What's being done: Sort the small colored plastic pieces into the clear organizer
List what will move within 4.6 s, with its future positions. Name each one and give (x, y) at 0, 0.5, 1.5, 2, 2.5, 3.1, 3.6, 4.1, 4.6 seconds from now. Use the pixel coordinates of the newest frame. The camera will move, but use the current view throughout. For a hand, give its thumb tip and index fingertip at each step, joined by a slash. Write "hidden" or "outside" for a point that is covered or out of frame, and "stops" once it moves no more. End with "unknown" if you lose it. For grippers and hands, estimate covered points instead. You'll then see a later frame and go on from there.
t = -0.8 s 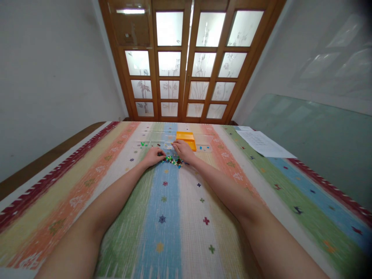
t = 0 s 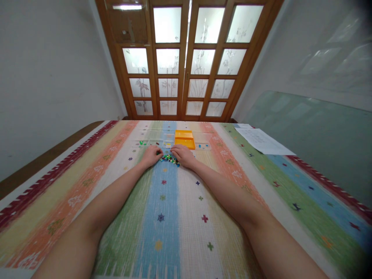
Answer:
left hand: (162, 154)/(162, 155) (155, 150)/(158, 150) (158, 152)/(161, 153) (153, 150)/(157, 151) (153, 152)/(158, 153) (154, 155)/(156, 154) (154, 154)/(155, 154) (155, 154)/(155, 155) (152, 150)/(153, 151)
right hand: (172, 152)/(169, 153) (165, 158)/(161, 158) (180, 143)/(177, 143) (161, 159)/(158, 157) (162, 159)/(161, 157) (181, 142)/(179, 140) (181, 144)/(179, 143) (178, 147)/(177, 146) (177, 147)/(175, 146)

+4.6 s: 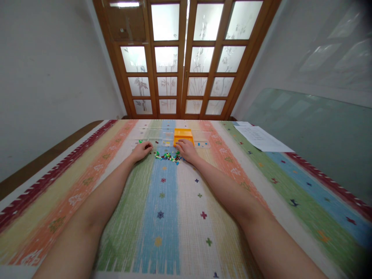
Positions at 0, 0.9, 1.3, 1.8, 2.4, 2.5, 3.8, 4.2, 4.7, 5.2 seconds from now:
left hand: (152, 149)/(152, 150) (152, 147)/(152, 147) (152, 140)/(152, 139) (151, 145)/(152, 143) (154, 154)/(155, 154) (154, 154)/(155, 154) (156, 145)/(156, 146) stops
right hand: (177, 145)/(175, 144) (176, 146)/(175, 145) (176, 146)/(175, 145) (176, 146)/(175, 145) (176, 147)/(175, 145) (176, 147)/(175, 145) (175, 151)/(173, 150) (175, 152)/(172, 152) (175, 153)/(173, 153) (176, 149)/(175, 149)

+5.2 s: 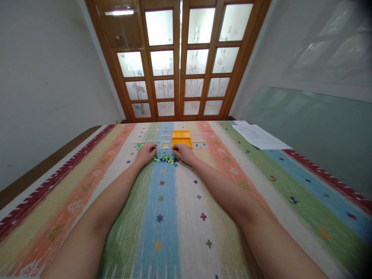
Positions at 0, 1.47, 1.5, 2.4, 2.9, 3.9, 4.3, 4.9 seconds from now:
right hand: (174, 151)/(173, 151) (170, 155)/(171, 157) (170, 155)/(171, 157) (171, 153)/(171, 156) (172, 146)/(168, 143) (170, 156)/(166, 156) (171, 156)/(167, 156) (173, 154)/(170, 156)

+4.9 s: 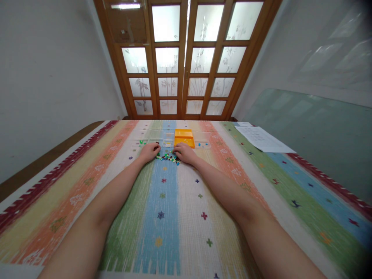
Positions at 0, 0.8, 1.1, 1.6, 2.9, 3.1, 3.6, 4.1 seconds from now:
right hand: (176, 153)/(173, 154) (175, 155)/(171, 156) (175, 154)/(172, 156) (175, 155)/(171, 157) (174, 142)/(173, 148) (173, 138)/(172, 142) (172, 144)/(170, 145) (171, 152)/(169, 152)

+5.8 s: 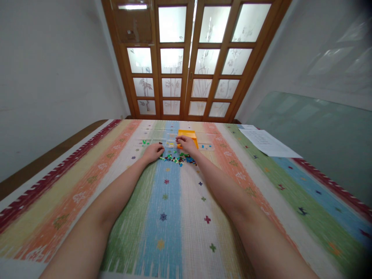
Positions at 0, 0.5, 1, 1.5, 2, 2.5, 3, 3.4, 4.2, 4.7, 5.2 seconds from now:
small green plastic piece: hidden hidden hidden hidden hidden (161, 153) (158, 143) (142, 140) hidden hidden hidden
left hand: (164, 150)/(164, 152) (164, 150)/(164, 152) (165, 151)/(165, 152) (168, 154)/(170, 154) (161, 149)/(163, 149) (161, 154)/(163, 153) (156, 146)/(156, 145) (142, 142)/(142, 140) (141, 141)/(143, 140) (147, 142)/(149, 142) (153, 145)/(155, 145)
right hand: (179, 141)/(175, 139) (178, 152)/(177, 151) (175, 152)/(174, 152) (173, 153)/(173, 153) (174, 152)/(175, 153) (174, 152)/(175, 153) (174, 152)/(175, 153) (174, 152)/(175, 153) (170, 153)/(170, 153) (164, 158)/(161, 158) (165, 157)/(163, 158)

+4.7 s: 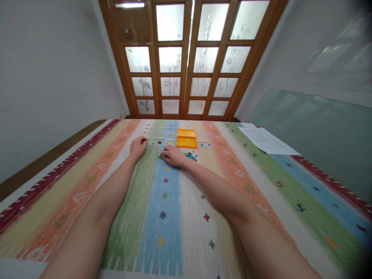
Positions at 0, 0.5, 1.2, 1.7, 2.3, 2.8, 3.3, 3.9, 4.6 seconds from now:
small blue plastic piece: hidden hidden hidden hidden hidden hidden (194, 153) (206, 141) (205, 145)
small white plastic piece: hidden (162, 155) (166, 152) (182, 139) (183, 138) hidden hidden hidden hidden
left hand: (146, 142)/(148, 141) (152, 144)/(154, 144) (157, 146)/(159, 146) (160, 148)/(162, 148) (161, 149)/(163, 149) (166, 152)/(168, 152) stops
right hand: (163, 157)/(160, 157) (164, 157)/(163, 157) (167, 153)/(166, 154) (182, 141)/(182, 141) (184, 139)/(183, 138) (190, 143)/(187, 144) (197, 156)/(195, 156) (208, 143)/(207, 142) (211, 142)/(208, 140)

